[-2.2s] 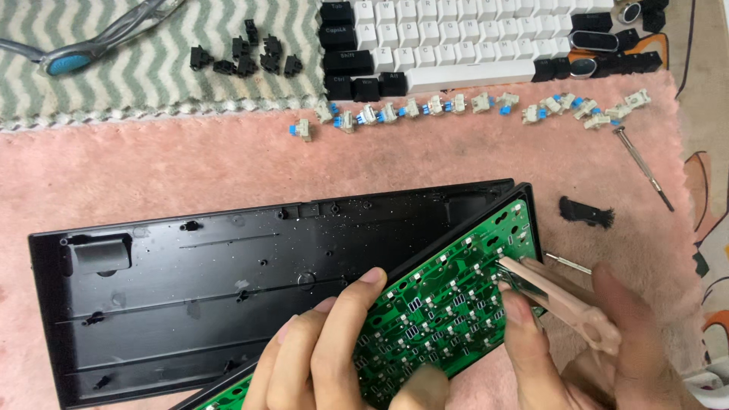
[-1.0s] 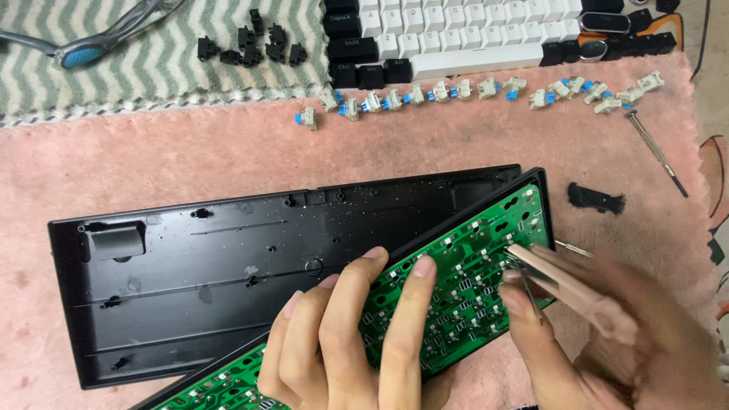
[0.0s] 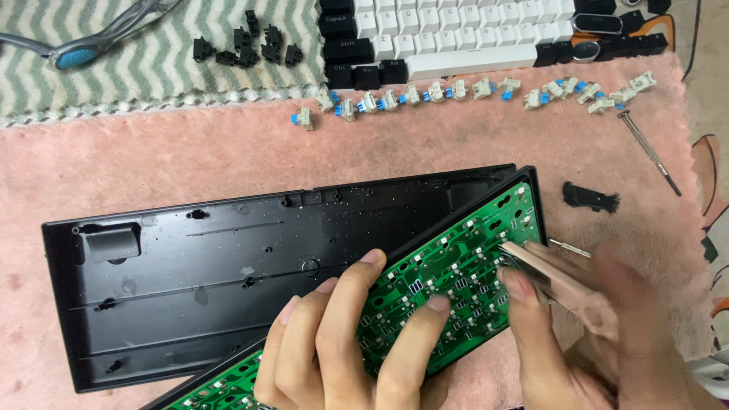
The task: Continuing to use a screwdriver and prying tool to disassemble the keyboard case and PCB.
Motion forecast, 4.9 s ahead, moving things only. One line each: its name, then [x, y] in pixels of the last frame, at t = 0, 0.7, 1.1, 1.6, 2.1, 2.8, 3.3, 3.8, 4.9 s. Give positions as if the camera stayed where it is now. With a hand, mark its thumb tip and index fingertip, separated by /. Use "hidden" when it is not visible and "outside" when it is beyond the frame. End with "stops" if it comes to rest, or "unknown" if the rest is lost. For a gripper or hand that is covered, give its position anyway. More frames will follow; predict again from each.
green keyboard circuit board in black frame: [308, 359] [292, 367] [290, 388] [268, 371] [243, 364] [235, 360] [251, 345] [294, 308] [298, 306]
pink nail clipper: [556, 285] [541, 265] [561, 278] [569, 298] [617, 272] [564, 250] [616, 222] [592, 200] [571, 197]
small silver precision screwdriver: [578, 251] [578, 251] [578, 251] [578, 251] [578, 251] [578, 251] [578, 251] [578, 251] [588, 261]
left hand: [438, 337]/[437, 299] [448, 354]/[421, 290] [478, 397]/[428, 278] outside/[437, 289] outside/[402, 278] outside/[381, 271] outside/[404, 260] [460, 394]/[442, 240] [449, 376]/[446, 236]
right hand: [519, 311]/[578, 261] [521, 274]/[520, 252] [532, 272]/[538, 267] [543, 297]/[531, 274] [598, 263]/[608, 261] [551, 282]/[566, 260] [594, 255]/[624, 222] [577, 221]/[613, 199] [565, 259]/[566, 248]

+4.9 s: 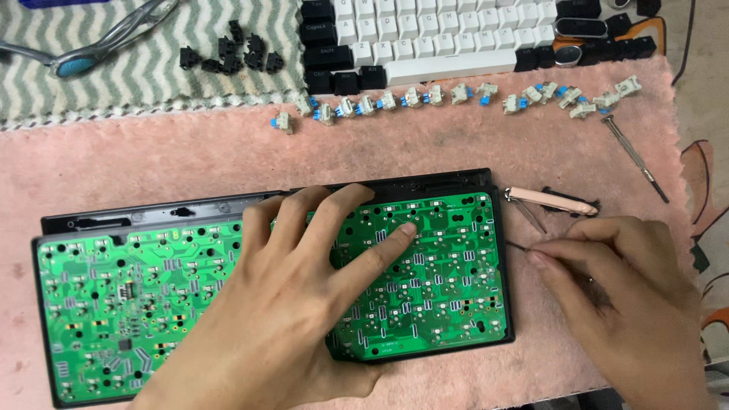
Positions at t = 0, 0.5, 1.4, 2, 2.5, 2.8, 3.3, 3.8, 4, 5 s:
green keyboard circuit board in black frame: [273, 298] [268, 298] [260, 285] stops
small silver precision screwdriver: [558, 263] [583, 269] [563, 243] [549, 252] [552, 254] [553, 254] [561, 291] [515, 296] stops
left hand: [411, 370]/[409, 235] [423, 387]/[411, 237] [493, 337]/[471, 257] [490, 334]/[472, 247] [481, 330]/[470, 247] [479, 331]/[469, 247] [483, 331]/[472, 256] [487, 331]/[473, 257] stops
right hand: [542, 261]/[544, 251] [574, 270]/[572, 261] [524, 246]/[554, 242] [500, 245]/[526, 249] [503, 245]/[530, 254] [504, 245]/[531, 254] [522, 274]/[544, 275] [489, 274]/[489, 269] [490, 272]/[491, 266] [494, 268]/[490, 268]

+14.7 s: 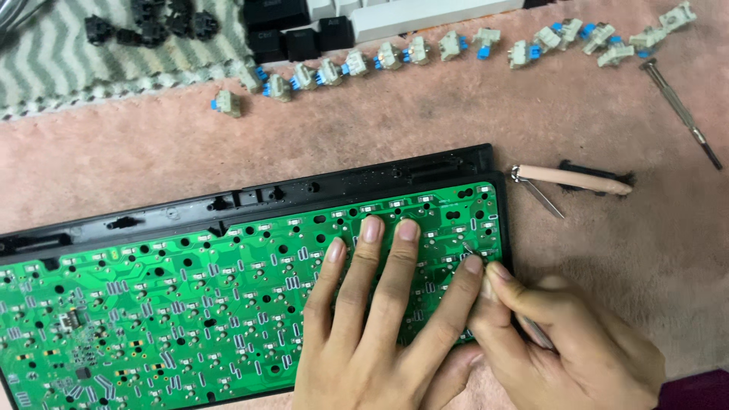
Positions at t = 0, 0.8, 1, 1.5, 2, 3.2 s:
small silver precision screwdriver: [514, 309] [523, 293] [510, 297] [504, 303] stops
left hand: [488, 358]/[477, 262] [477, 362]/[463, 273] [473, 357]/[469, 260] [474, 363]/[461, 255] [473, 364]/[461, 257] [482, 369]/[461, 264]
right hand: [498, 268]/[497, 285] [505, 278]/[492, 258] [498, 273]/[481, 255] [497, 268]/[482, 263] [493, 272]/[480, 267] [495, 276]/[477, 272]

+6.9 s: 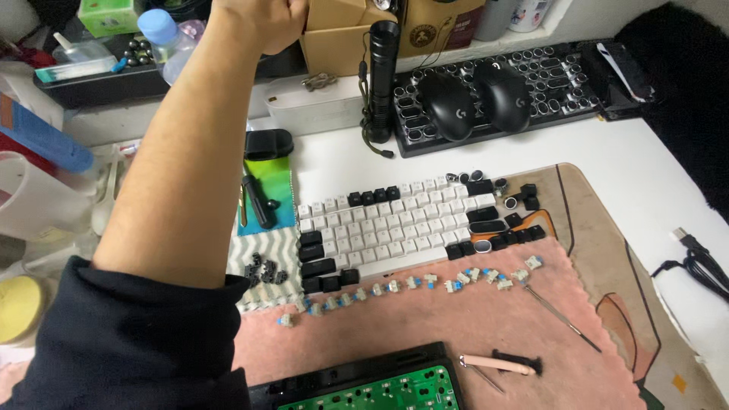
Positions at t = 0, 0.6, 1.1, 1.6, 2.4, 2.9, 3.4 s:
right hand: [477, 344]/[476, 312] outside/[491, 396] outside outside outside outside outside

